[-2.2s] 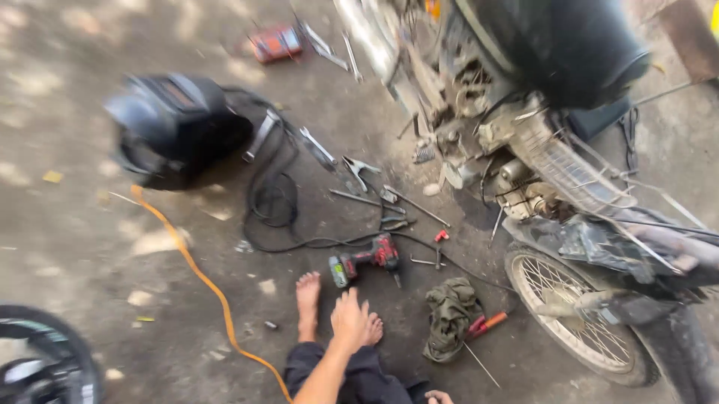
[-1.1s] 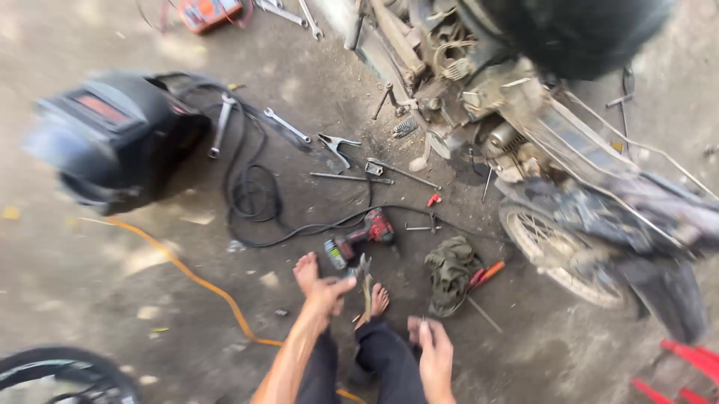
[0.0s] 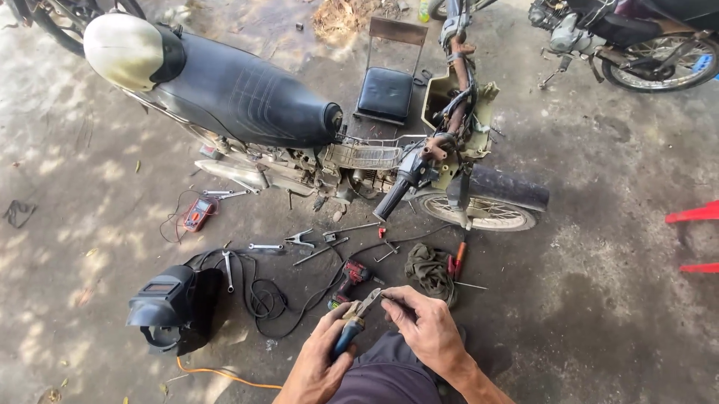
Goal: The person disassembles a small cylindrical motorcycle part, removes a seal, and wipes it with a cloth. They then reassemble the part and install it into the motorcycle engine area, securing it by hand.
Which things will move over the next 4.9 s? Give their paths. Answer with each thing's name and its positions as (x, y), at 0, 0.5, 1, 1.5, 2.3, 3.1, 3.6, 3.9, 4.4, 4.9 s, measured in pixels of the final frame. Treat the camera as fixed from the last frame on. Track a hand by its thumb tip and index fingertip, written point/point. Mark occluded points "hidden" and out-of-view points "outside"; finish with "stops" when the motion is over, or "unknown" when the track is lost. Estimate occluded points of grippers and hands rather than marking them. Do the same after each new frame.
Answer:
blue-handled pliers: (354, 321) (345, 335) (343, 352) (316, 341) hidden outside outside outside outside outside
thin bent metal pick: (383, 293) (368, 312) hidden hidden hidden outside outside outside outside outside
left hand: (353, 349)/(360, 323) (352, 349)/(342, 343) (343, 368)/(339, 357) (314, 348)/(310, 344) unknown
right hand: (384, 306)/(381, 295) (363, 321)/(368, 323) (360, 332)/(373, 353) (338, 325)/(350, 334) outside outside outside outside outside outside

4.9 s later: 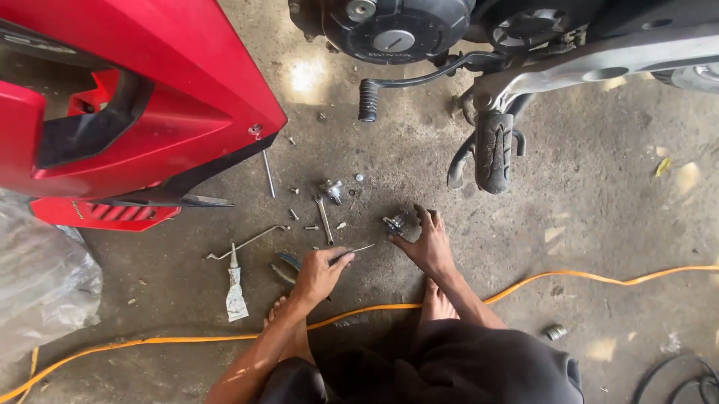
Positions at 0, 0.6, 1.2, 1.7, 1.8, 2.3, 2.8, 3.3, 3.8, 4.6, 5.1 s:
thin bent metal pick: (354, 251) (399, 269) (438, 299) (455, 315) (460, 319) (488, 345) (494, 324) (486, 298) (479, 277) (473, 280) (453, 274)
silver cylindrical chain tensioner: (394, 226) (413, 234) (437, 251) (425, 244) (424, 250) (449, 258) (458, 240) (471, 234) (499, 228) (545, 252) (550, 257)
left hand: (354, 254)/(356, 254) (392, 281)/(390, 269) (437, 316)/(436, 304) (443, 354)/(444, 318) (440, 376)/(445, 326) outside/(471, 357) (492, 394)/(478, 344) (490, 369)/(480, 309) (459, 315)/(461, 286) (465, 305)/(472, 298) (456, 309)/(471, 274)
right hand: (390, 241)/(416, 209) (415, 256)/(405, 205) (441, 269)/(424, 203) (419, 262)/(417, 201) (423, 272)/(420, 200) (437, 285)/(411, 198) (442, 263)/(431, 179) (445, 258)/(440, 174) (471, 254)/(467, 158) (483, 254)/(554, 206) (484, 264)/(547, 195)

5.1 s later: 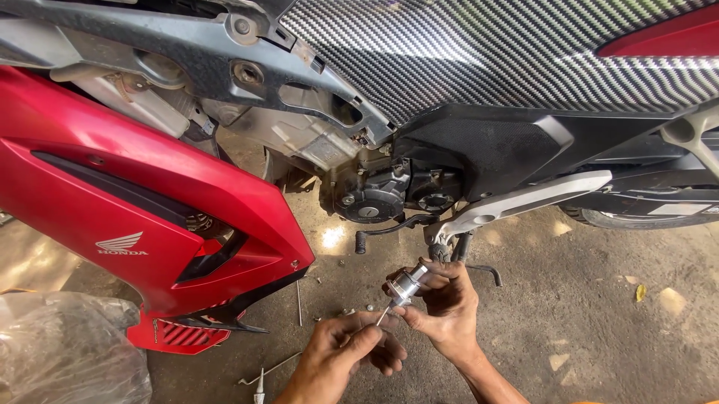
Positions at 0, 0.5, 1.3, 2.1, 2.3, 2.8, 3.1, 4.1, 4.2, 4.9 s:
thin bent metal pick: (382, 318) (378, 316) (375, 316) (373, 317) (368, 308) (371, 312) (368, 311) (355, 395) stops
silver cylindrical chain tensioner: (404, 286) (398, 286) (398, 288) (391, 295) (384, 290) (387, 290) (385, 290) (420, 336) (420, 332) (413, 304)
left hand: (380, 332)/(398, 324) (373, 326)/(378, 307) (367, 318)/(382, 326) (364, 326)/(367, 333) (362, 321)/(364, 312) (364, 323)/(373, 325) (367, 320)/(373, 324) (357, 359)/(355, 357) (358, 361)/(357, 356) (395, 311)/(394, 305)
right hand: (399, 312)/(424, 272) (394, 310)/(415, 272) (392, 311)/(415, 281) (389, 320)/(406, 285) (381, 315)/(398, 293) (382, 316)/(402, 284) (380, 313)/(398, 288) (428, 337)/(420, 338) (428, 333)/(418, 333) (419, 314)/(416, 298)

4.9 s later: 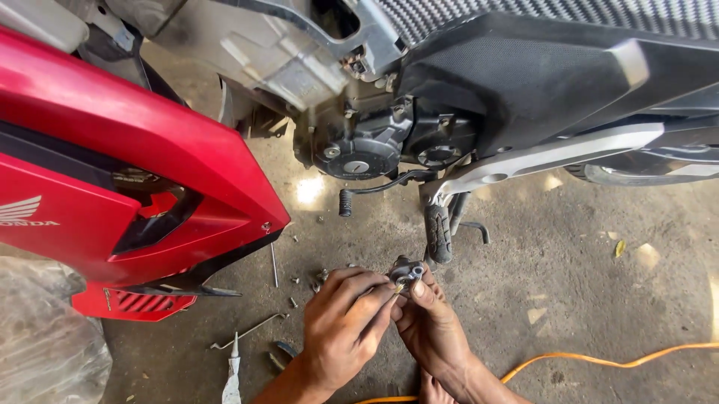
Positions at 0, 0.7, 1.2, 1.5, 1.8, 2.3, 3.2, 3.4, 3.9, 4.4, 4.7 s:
silver cylindrical chain tensioner: (407, 274) (410, 286) (414, 288) (416, 290) (411, 284) (399, 279) (397, 305) (392, 314) (316, 363) (338, 334) (338, 303)
small brass locking key: (399, 287) (407, 311) (412, 316) (414, 317) (405, 309) (391, 297) hidden hidden hidden hidden hidden
left hand: (394, 295)/(392, 287) (409, 329)/(403, 316) (407, 334)/(410, 320) (409, 336)/(411, 323) (401, 333)/(402, 316) (386, 302)/(383, 297) (382, 325)/(386, 278) (376, 330)/(381, 289) (304, 382)/(331, 354) (319, 346)/(355, 319) (311, 313)/(365, 287)
right hand: (414, 286)/(410, 266) (419, 308)/(422, 274) (423, 312)/(425, 278) (422, 315)/(427, 280) (415, 312)/(424, 277) (417, 298)/(409, 274) (390, 330)/(414, 264) (382, 345)/(413, 271) (409, 346)/(390, 304) (367, 365)/(327, 303) (351, 331)/(334, 277)

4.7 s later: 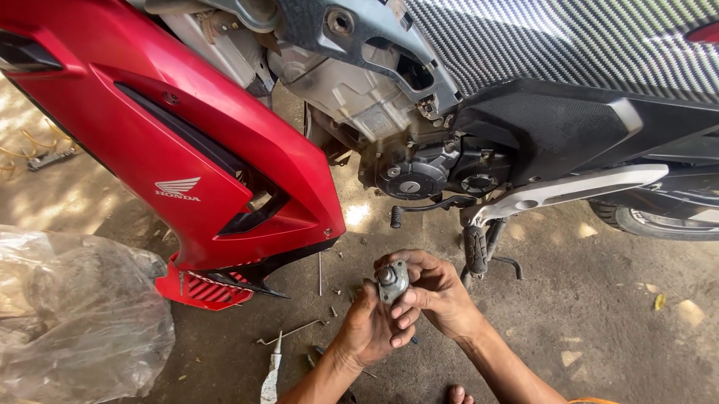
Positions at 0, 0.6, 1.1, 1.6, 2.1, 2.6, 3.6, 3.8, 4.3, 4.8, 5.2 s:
silver cylindrical chain tensioner: (392, 281) (401, 259) (392, 250) (404, 192) (415, 120) (407, 103) (425, 80) (428, 79) hidden hidden hidden
small brass locking key: hidden (418, 261) (392, 247) (413, 188) (419, 123) (409, 107) hidden hidden hidden hidden hidden
left hand: (369, 287)/(411, 276) (390, 277)/(393, 242) (382, 270)/(390, 246) (398, 211)/(396, 192) (403, 131)/(407, 107) (397, 106)/(400, 77) (395, 93)/(403, 92) (399, 96)/(407, 95) (399, 81)/(398, 94) (405, 81)/(397, 94) (404, 77)/(421, 57)
right hand: (404, 296)/(391, 258) (407, 286)/(422, 233) (416, 280)/(422, 226) (411, 211)/(414, 203) (413, 136)/(424, 127) (410, 119)/(421, 115) (434, 135)/(445, 137) (445, 133)/(456, 130) (451, 131)/(447, 132) (422, 141)/(433, 136) (384, 118)/(402, 100)

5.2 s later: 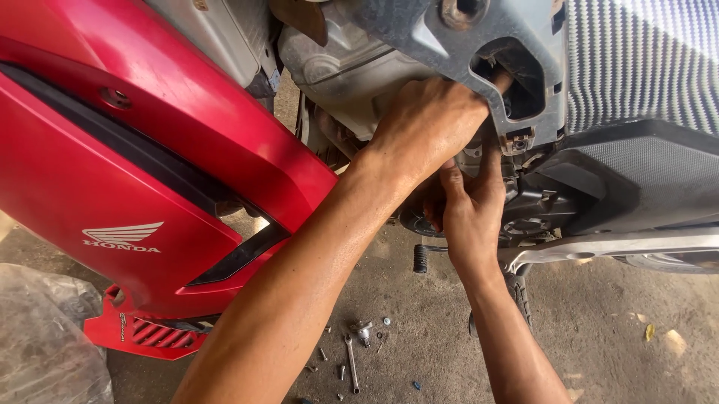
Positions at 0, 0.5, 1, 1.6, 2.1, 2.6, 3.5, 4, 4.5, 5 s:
silver cylindrical chain tensioner: hidden (476, 119) (394, 206) (384, 232) (400, 248) (427, 284) (428, 299) (442, 324) (440, 332) (415, 323)
thin silver gasket: hidden hidden hidden hidden (510, 183) (455, 284) (423, 299) (437, 324) (435, 332) (412, 321)
left hand: (467, 94)/(500, 71) (434, 125)/(483, 89) (385, 231)/(383, 249) (372, 257)/(369, 271) (384, 273)/(382, 279) (415, 308)/(437, 285) (411, 322)/(435, 303) (417, 331)/(432, 334) (418, 339)/(434, 336) (399, 344)/(437, 315)
right hand: (447, 154)/(468, 129) (473, 175)/(468, 153) (487, 168)/(479, 153) (486, 211)/(485, 194) (492, 221)/(502, 195) (471, 320)/(484, 316) (457, 344)/(475, 324) (452, 371)/(452, 302) (447, 378)/(447, 312) outside/(477, 314)

